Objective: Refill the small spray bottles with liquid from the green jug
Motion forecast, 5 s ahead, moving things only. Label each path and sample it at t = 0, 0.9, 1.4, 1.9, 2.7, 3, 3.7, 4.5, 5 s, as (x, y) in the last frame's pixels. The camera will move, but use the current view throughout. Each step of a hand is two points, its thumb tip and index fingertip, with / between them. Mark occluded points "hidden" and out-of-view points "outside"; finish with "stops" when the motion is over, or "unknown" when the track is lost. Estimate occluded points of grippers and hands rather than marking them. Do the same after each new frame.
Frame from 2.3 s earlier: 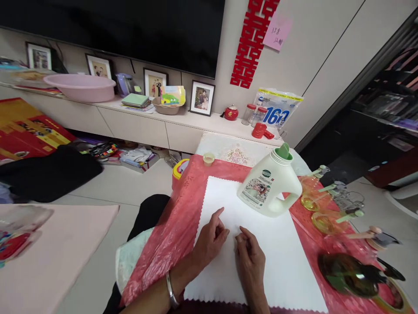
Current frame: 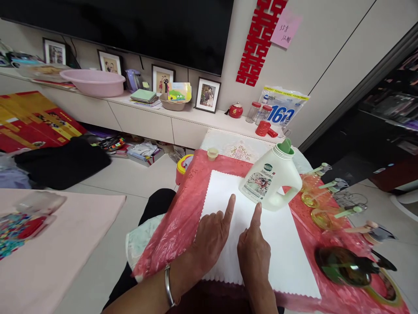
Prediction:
pale green detergent jug: (270, 179) (270, 179) (270, 179) (268, 180) (268, 188) (257, 192) (259, 195) stops
dark green round bottle: (340, 265) (340, 265) (340, 265) (340, 265) (340, 265) (340, 265) (340, 264) (327, 267) (249, 286)
black pump head with tube: (376, 264) (376, 264) (376, 264) (376, 264) (376, 264) (376, 264) (374, 262) (367, 260) (256, 260)
right hand: (250, 235)/(259, 208) (248, 235)/(256, 207) (256, 225)/(267, 204) (286, 194)/(291, 187) (283, 201)/(282, 195) (278, 210)/(277, 202) (336, 262)/(389, 282) (317, 268)/(355, 261) outside/(248, 253)

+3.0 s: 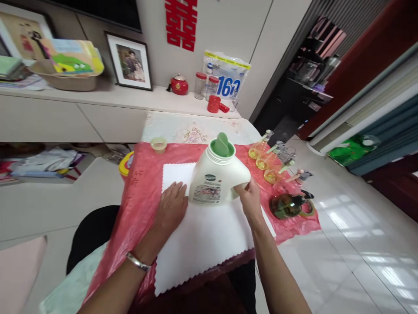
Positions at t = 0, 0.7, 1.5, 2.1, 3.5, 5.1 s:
dark green round bottle: (283, 206) (286, 207) (279, 215) (221, 275) hidden hidden
black pump head with tube: (304, 196) (305, 197) (302, 200) (221, 254) hidden (28, 152)
left hand: (183, 196)/(185, 187) (184, 196)/(186, 191) (188, 214)/(193, 206) (220, 266)/(233, 240) unknown
right hand: (238, 186)/(236, 178) (284, 209)/(311, 206) (272, 222)/(294, 202) (223, 303)/(217, 238) unknown

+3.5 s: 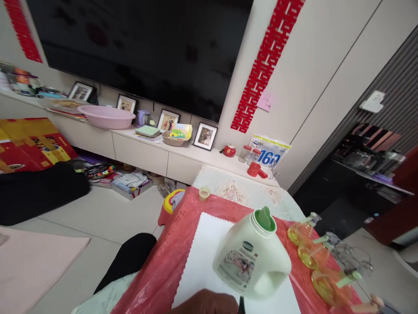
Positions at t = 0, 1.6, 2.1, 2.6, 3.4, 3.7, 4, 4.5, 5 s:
dark green round bottle: hidden hidden hidden (316, 247) (298, 222) (297, 221) (297, 218) (297, 217) (299, 215)
black pump head with tube: hidden (174, 191) (207, 216) (209, 219) stops

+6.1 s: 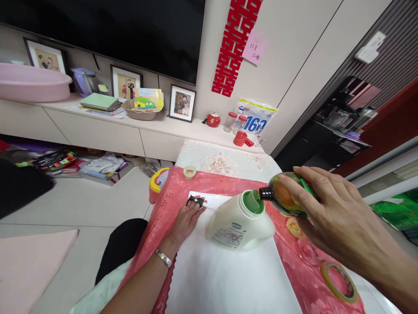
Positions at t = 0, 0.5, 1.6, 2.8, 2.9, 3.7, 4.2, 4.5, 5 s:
dark green round bottle: (290, 194) (290, 193) (292, 189) (296, 181) (296, 181) (298, 178) (298, 176) (297, 179) (293, 195)
right hand: (308, 201)/(284, 181) (309, 197)/(283, 180) (310, 191)/(283, 180) (309, 191)/(280, 181) (309, 191)/(279, 181) (307, 190)/(278, 184) (308, 187)/(279, 180) (308, 188)/(278, 181) (306, 202)/(287, 184)

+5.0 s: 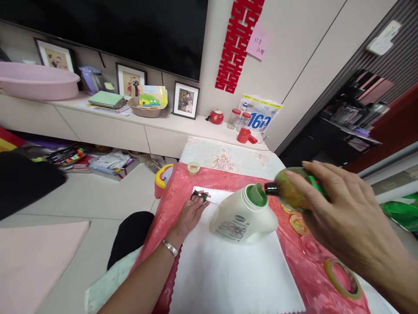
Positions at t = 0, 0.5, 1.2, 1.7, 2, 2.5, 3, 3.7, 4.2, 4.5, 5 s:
dark green round bottle: (297, 189) (258, 281) (220, 270) (217, 273) (216, 272) (216, 271) (216, 273) (215, 280) stops
black pump head with tube: (201, 195) (177, 199) (171, 216) (189, 230) (192, 232) (199, 238) (200, 238) stops
left hand: (203, 198)/(201, 194) (180, 198)/(177, 200) (174, 221)/(173, 211) (191, 234)/(192, 223) (194, 237)/(196, 226) (204, 246)/(205, 235) (208, 251)/(205, 238) (208, 254)/(207, 238) (208, 252)/(207, 237) (206, 249)/(210, 236) (210, 251)/(210, 236)
right hand: (309, 196)/(291, 178) (250, 300)/(257, 253) (217, 284)/(224, 243) (212, 286)/(222, 243) (211, 286)/(220, 243) (210, 284)/(223, 241) (209, 289)/(222, 244) (210, 295)/(220, 248) stops

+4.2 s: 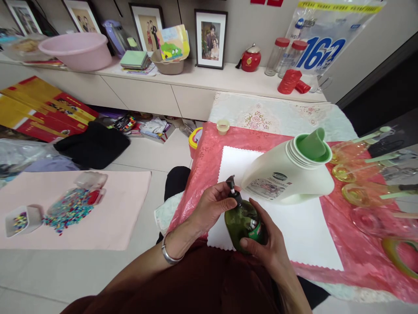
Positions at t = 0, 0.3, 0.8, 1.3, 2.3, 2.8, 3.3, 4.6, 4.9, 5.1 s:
dark green round bottle: (244, 225) (245, 225) (245, 224) (245, 224) (231, 142) (251, 129) (248, 132) stops
black pump head with tube: (233, 189) (236, 188) (234, 190) (233, 191) (227, 125) (255, 114) stops
grey and pink spray trigger head: hidden hidden hidden hidden hidden outside outside hidden hidden (191, 137)
left hand: (240, 202)/(238, 190) (237, 200)/(241, 189) (241, 202)/(241, 190) (240, 203)/(240, 186) (237, 151)/(230, 131) (261, 133)/(250, 121) (245, 148)/(236, 132) unknown

